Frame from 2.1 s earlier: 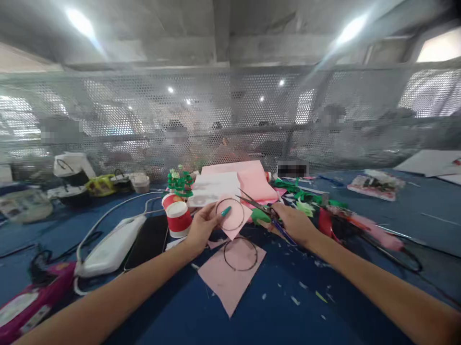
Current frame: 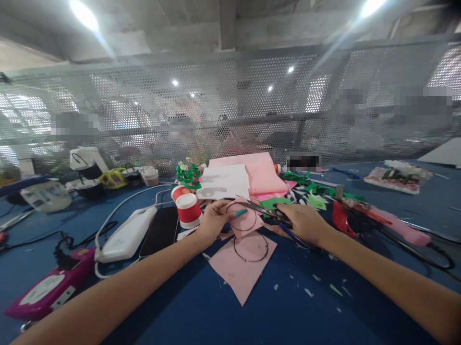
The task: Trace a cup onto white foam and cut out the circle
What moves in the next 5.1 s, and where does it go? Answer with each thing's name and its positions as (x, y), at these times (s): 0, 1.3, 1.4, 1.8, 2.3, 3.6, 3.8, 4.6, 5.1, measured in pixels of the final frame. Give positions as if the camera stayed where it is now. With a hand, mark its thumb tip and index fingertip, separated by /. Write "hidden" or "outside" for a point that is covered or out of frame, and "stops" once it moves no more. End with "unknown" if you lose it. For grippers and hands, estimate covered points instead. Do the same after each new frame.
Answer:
large scissors with blue handles: (277, 218) (289, 220) (289, 219) hidden hidden (291, 219) (291, 220) (285, 217) (285, 218)
right hand: (272, 224)/(281, 219) (278, 219)/(287, 229) (277, 218)/(287, 229) unknown

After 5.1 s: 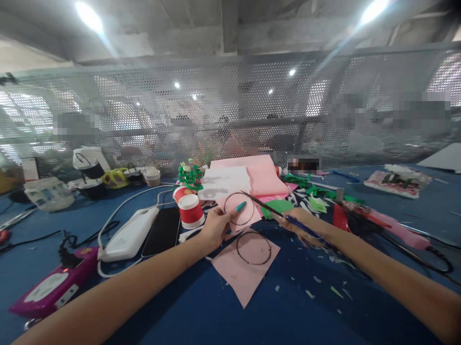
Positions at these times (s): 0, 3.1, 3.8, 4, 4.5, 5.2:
left hand: (244, 210)/(239, 208) (243, 208)/(235, 208) (245, 211)/(236, 215) (246, 211)/(235, 217) (248, 212)/(238, 218) (243, 210)/(238, 210)

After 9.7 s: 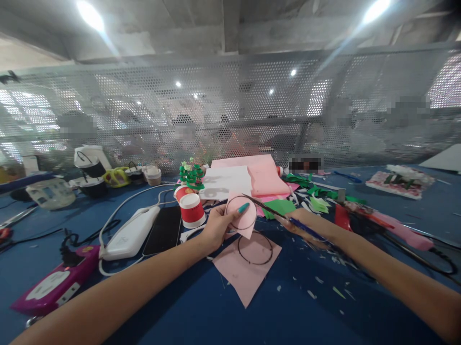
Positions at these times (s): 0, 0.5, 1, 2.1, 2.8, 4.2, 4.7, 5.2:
pink sheet with dark ring: (241, 214) (240, 212) (238, 211) (241, 214) (240, 215) (242, 216) (241, 204) (233, 203)

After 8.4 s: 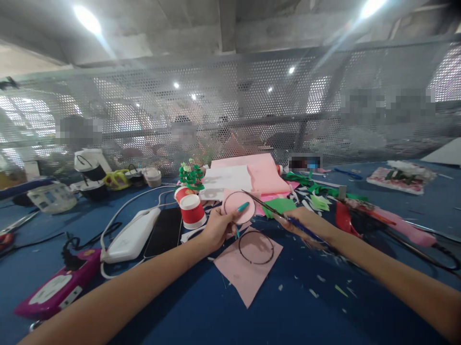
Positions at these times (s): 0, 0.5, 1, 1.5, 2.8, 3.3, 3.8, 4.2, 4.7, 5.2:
left hand: (244, 210)/(235, 218) (240, 206)/(232, 214) (242, 208)/(232, 217) (242, 209)/(234, 214) (245, 209)/(243, 206) (240, 206)/(239, 202) (242, 207)/(239, 203) (244, 210)/(243, 202) stops

